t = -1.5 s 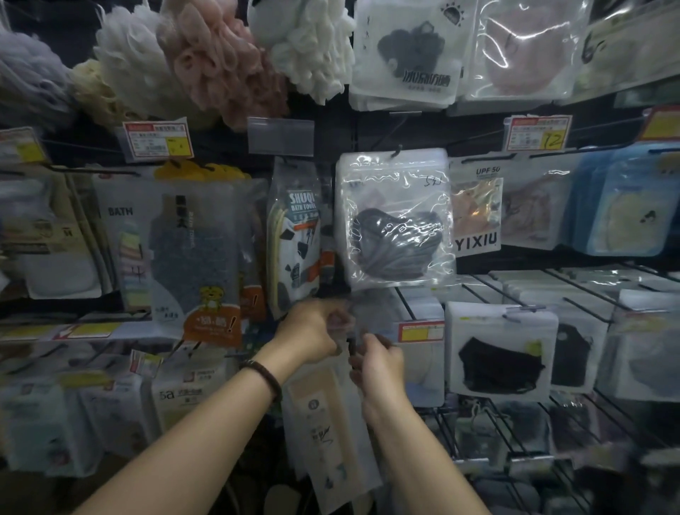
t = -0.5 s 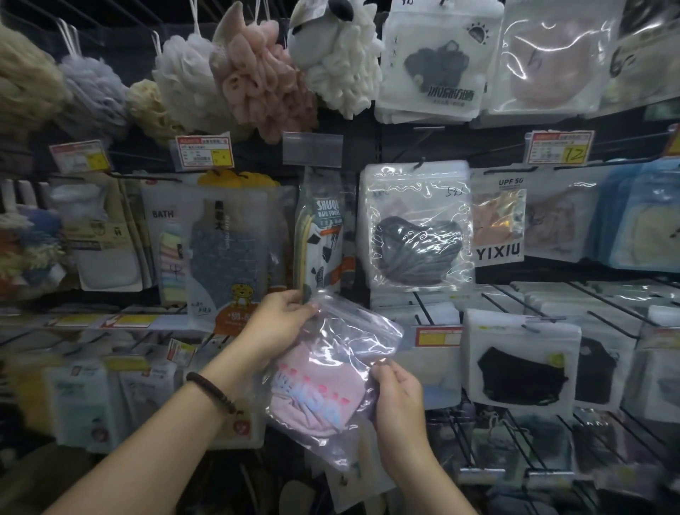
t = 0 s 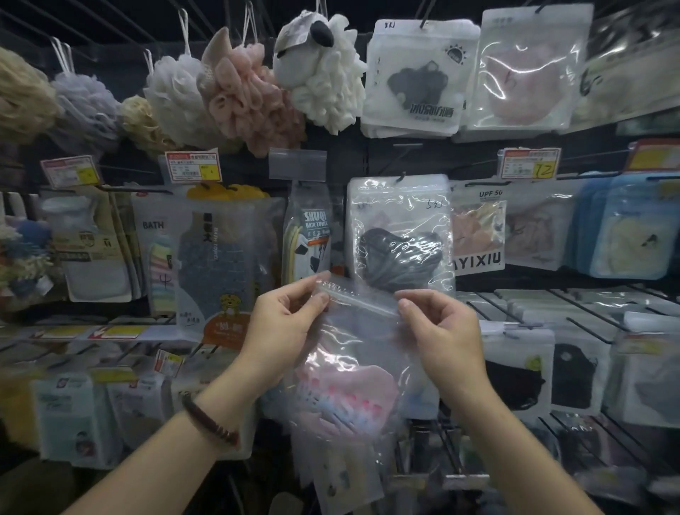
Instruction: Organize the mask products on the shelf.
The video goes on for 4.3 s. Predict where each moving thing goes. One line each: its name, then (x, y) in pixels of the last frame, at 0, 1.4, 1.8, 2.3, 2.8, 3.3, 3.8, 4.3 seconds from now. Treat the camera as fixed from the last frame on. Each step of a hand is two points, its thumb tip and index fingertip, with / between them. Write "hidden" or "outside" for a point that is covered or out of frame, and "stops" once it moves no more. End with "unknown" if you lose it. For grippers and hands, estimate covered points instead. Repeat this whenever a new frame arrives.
pink mask in clear bag: (351, 366) (405, 245) (402, 248) (403, 244) (399, 237) (390, 233) (385, 235) (385, 235)
stack of dark gray mask packs: (401, 234) hidden hidden hidden (358, 200) (357, 199) hidden hidden
left hand: (323, 295)/(326, 269) (383, 169)/(385, 166) (383, 175)/(387, 169) (396, 233)/(382, 200) (396, 289)/(397, 242) (385, 271)/(390, 234) (430, 305)/(435, 282) (481, 425)/(493, 391)
right hand: (403, 301)/(397, 296) (438, 164)/(422, 165) (434, 170)/(418, 166) (431, 213)/(437, 183) (418, 287)/(423, 239) (411, 273)/(407, 239) (479, 295)/(476, 260) (556, 423)/(539, 383)

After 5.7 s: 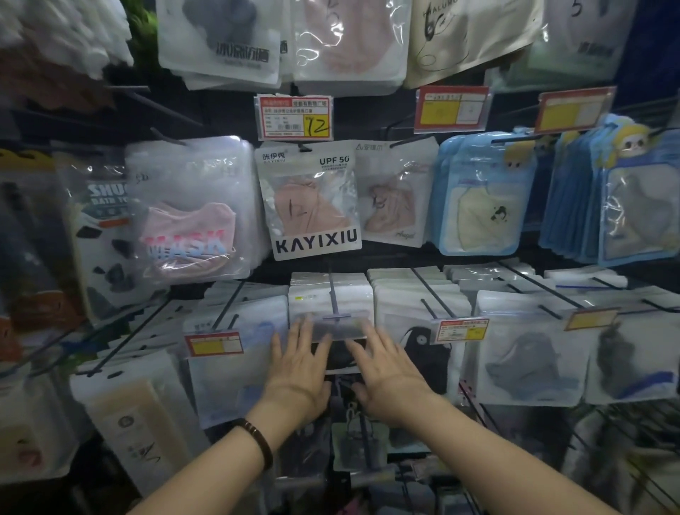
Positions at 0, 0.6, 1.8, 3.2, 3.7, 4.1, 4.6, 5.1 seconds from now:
stack of light gray mask packs: (531, 356) (531, 356) (522, 334) (560, 338) stops
stack of mask packs with blue stripe: (632, 353) (632, 353) (632, 353) (615, 336) (618, 339) (619, 343) (590, 322) (631, 329)
left hand: (330, 375)/(331, 325) (472, 429)/(475, 406) (510, 386)/(512, 336) (623, 395)/(633, 337) (637, 399)/(640, 347) (619, 400)/(635, 346) (586, 370)/(587, 322) (662, 390)/(633, 365)
right hand: (356, 378)/(347, 331) (532, 428)/(520, 392) (546, 384)/(535, 330) (674, 394)/(661, 334) (673, 397)/(659, 340) (670, 390)/(661, 335) (631, 368)/(614, 314) outside/(665, 345)

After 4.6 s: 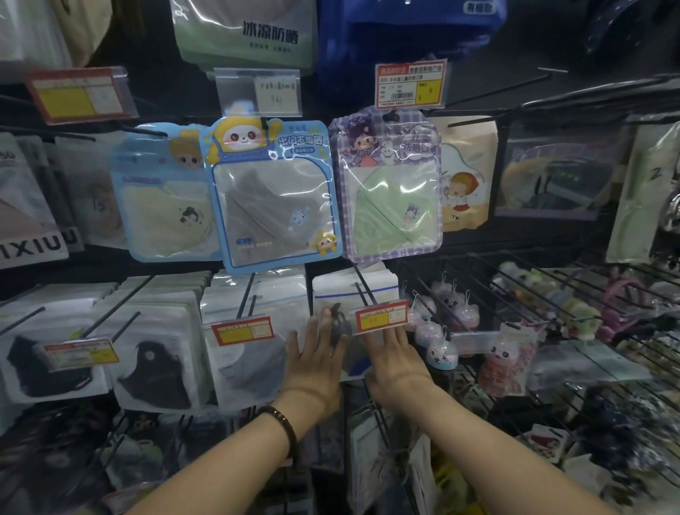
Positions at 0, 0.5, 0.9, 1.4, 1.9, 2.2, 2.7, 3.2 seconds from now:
stack of mask packs with blue stripe: (359, 324) (360, 333) (366, 337) stops
purple pack with green mask: (388, 188) (388, 188) (388, 188) (390, 184) (375, 177) (374, 177) (374, 162) (374, 162)
left hand: (330, 378)/(341, 326) (341, 401)/(340, 374) (372, 312)/(359, 304) (377, 263)/(400, 201) (359, 240)/(372, 191) (363, 239)/(371, 187) (345, 221)/(345, 211) (237, 271)/(244, 231)
right hand: (369, 373)/(361, 317) (378, 386)/(365, 351) (401, 308)/(390, 284) (431, 252)/(406, 200) (406, 236)/(389, 194) (403, 232)/(388, 195) (376, 216)/(369, 192) (327, 264)/(311, 213)

